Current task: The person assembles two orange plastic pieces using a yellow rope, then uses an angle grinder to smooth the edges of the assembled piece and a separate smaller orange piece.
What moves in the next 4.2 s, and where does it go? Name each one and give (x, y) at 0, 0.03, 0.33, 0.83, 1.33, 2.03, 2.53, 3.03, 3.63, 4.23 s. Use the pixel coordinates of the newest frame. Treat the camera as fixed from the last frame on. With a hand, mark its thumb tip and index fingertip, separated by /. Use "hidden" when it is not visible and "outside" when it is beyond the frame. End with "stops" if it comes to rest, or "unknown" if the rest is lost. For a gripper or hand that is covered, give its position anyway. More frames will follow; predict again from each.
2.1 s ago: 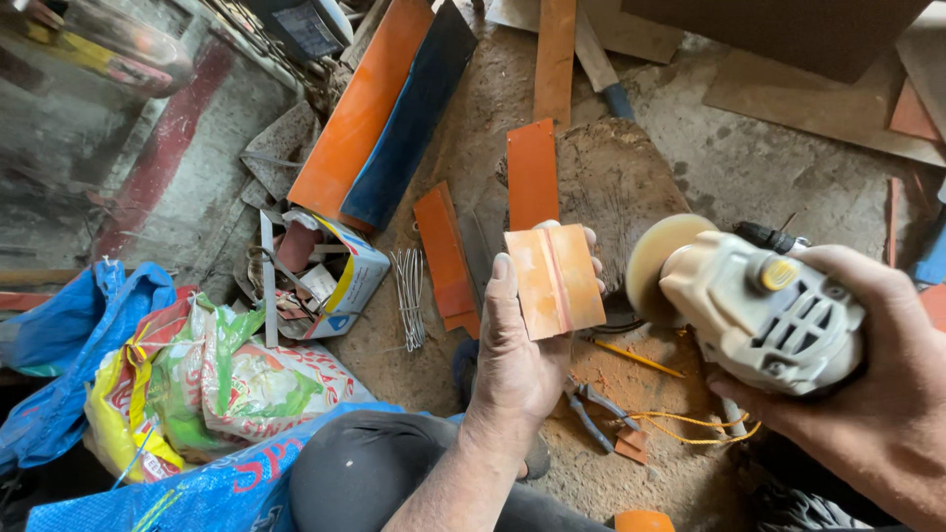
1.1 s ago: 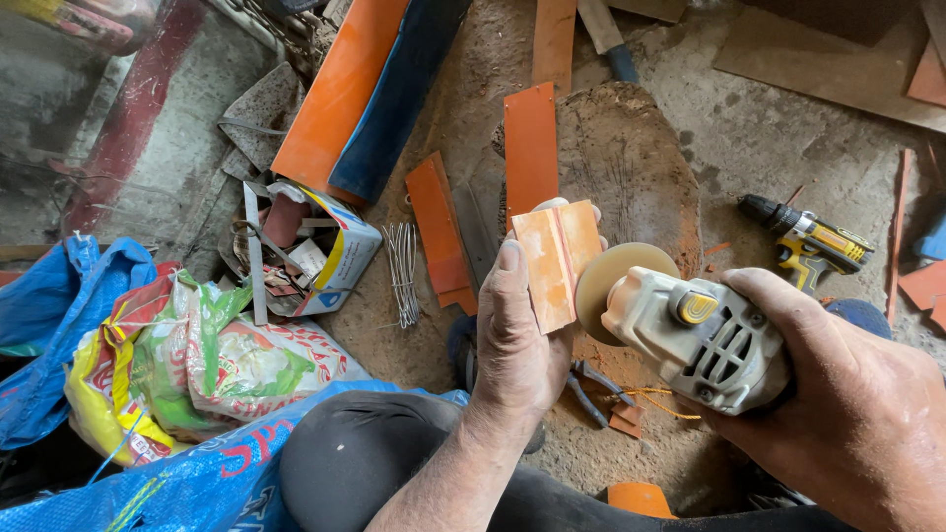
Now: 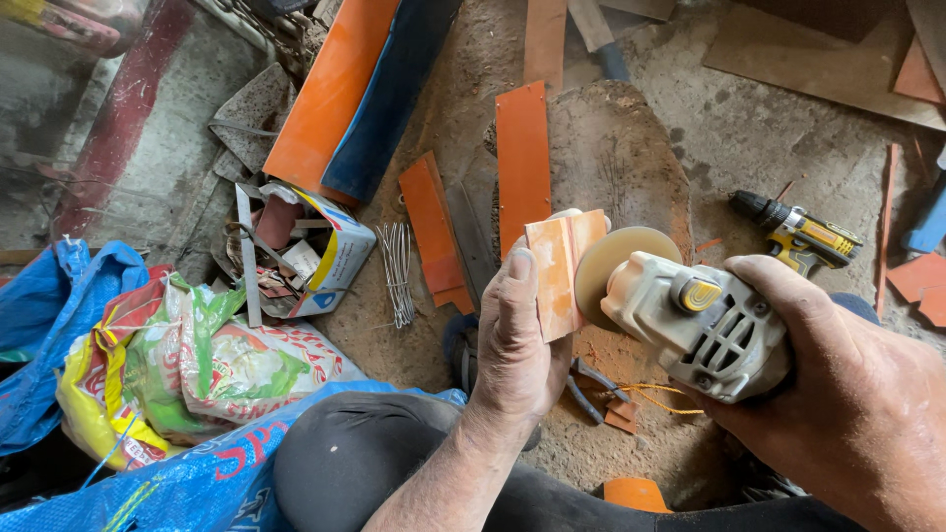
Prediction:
small orange square plastic piece: (566, 272) (568, 273) (577, 279) (587, 286) (591, 293) (601, 301) (556, 263) (551, 261) (558, 263) (566, 271)
angle grinder: (695, 325) (695, 325) (706, 320) (718, 307) (729, 300) (770, 275) (707, 320) (682, 334) (686, 330) (692, 323)
left hand: (513, 258)/(573, 223) (514, 259)/(575, 224) (523, 262)/(586, 229) (537, 270)/(597, 236) (544, 271)/(606, 242) (554, 276)/(616, 257) (498, 241)/(561, 214) (492, 240)/(558, 212) (499, 246)/(559, 218) (510, 255)/(569, 225)
right hand: (685, 378)/(739, 256) (685, 378)/(741, 255) (690, 374)/(746, 250) (687, 361)/(761, 241) (694, 349)/(784, 235) (716, 332)/(821, 217) (686, 374)/(745, 260) (682, 394)/(719, 274) (678, 387)/(725, 271) (677, 381)/(734, 261)

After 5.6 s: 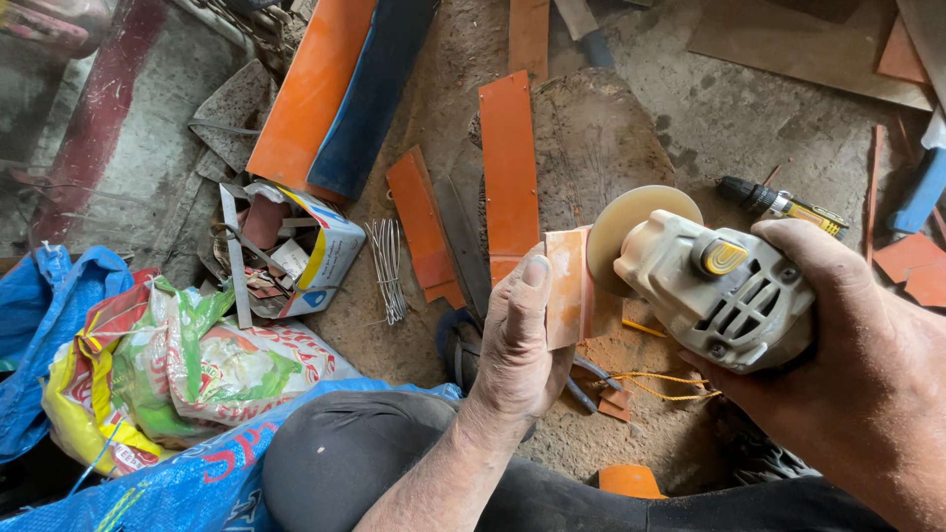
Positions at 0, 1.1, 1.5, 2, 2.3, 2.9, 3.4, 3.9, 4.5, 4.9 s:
small orange square plastic piece: (579, 285) (584, 283) (575, 273) (560, 261) (553, 255) (555, 256) (571, 269) (580, 280) stops
angle grinder: (715, 288) (720, 286) (707, 299) (687, 310) (680, 320) (678, 320) (698, 307) (721, 293) (735, 283) (850, 191)
left hand: (531, 262)/(593, 233) (535, 259)/(596, 233) (522, 250)/(587, 223) (503, 243)/(568, 218) (492, 236)/(564, 211) (494, 237)/(563, 213) (515, 249)/(581, 222) (528, 257)/(594, 231) (540, 265)/(605, 240) (522, 248)/(583, 234)
right hand: (684, 343)/(768, 224) (691, 344)/(777, 226) (677, 355)/(742, 240) (677, 373)/(725, 252) (671, 382)/(723, 258) (677, 383)/(722, 266) (686, 367)/(738, 243) (686, 341)/(776, 227) (702, 334)/(801, 216) (764, 285)/(895, 150)

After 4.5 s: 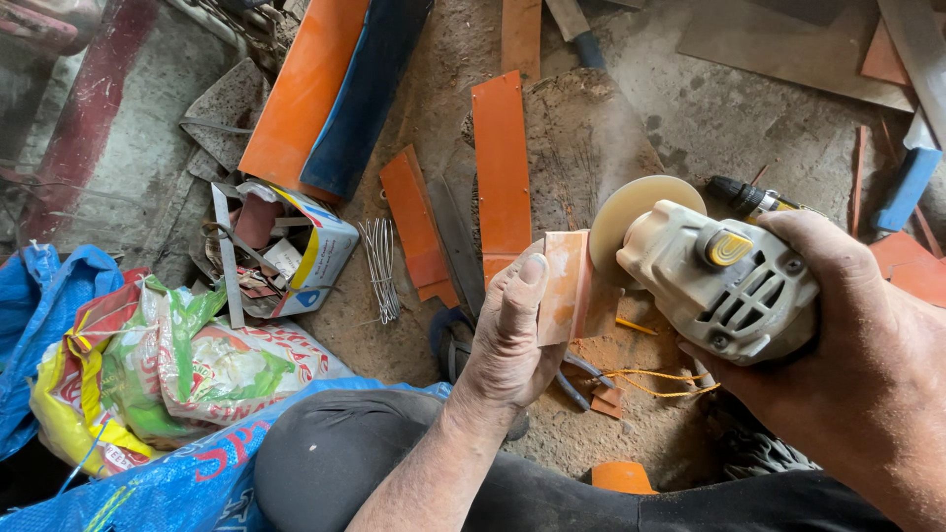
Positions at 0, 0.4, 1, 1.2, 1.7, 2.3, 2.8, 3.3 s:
small orange square plastic piece: (578, 285) (577, 282) (570, 278) (548, 279) (509, 272) (546, 261) (535, 267) (446, 232)
angle grinder: (718, 281) (823, 195) (815, 273) (861, 243) (868, 202) (769, 175) (736, 150) (748, 131)
left hand: (531, 264)/(593, 241) (513, 249)/(572, 236) (542, 267)/(568, 237) (541, 268)/(547, 237) (494, 255)/(505, 232) (536, 253)/(543, 243) (530, 266)/(530, 256) (436, 238)/(436, 228)
right hand: (687, 331)/(779, 217) (745, 284)/(864, 156) (853, 202)/(809, 195) (920, 189)/(861, 159) (836, 221)/(853, 186) (746, 185)/(752, 163) (732, 171)/(738, 128) (708, 131)/(711, 139)

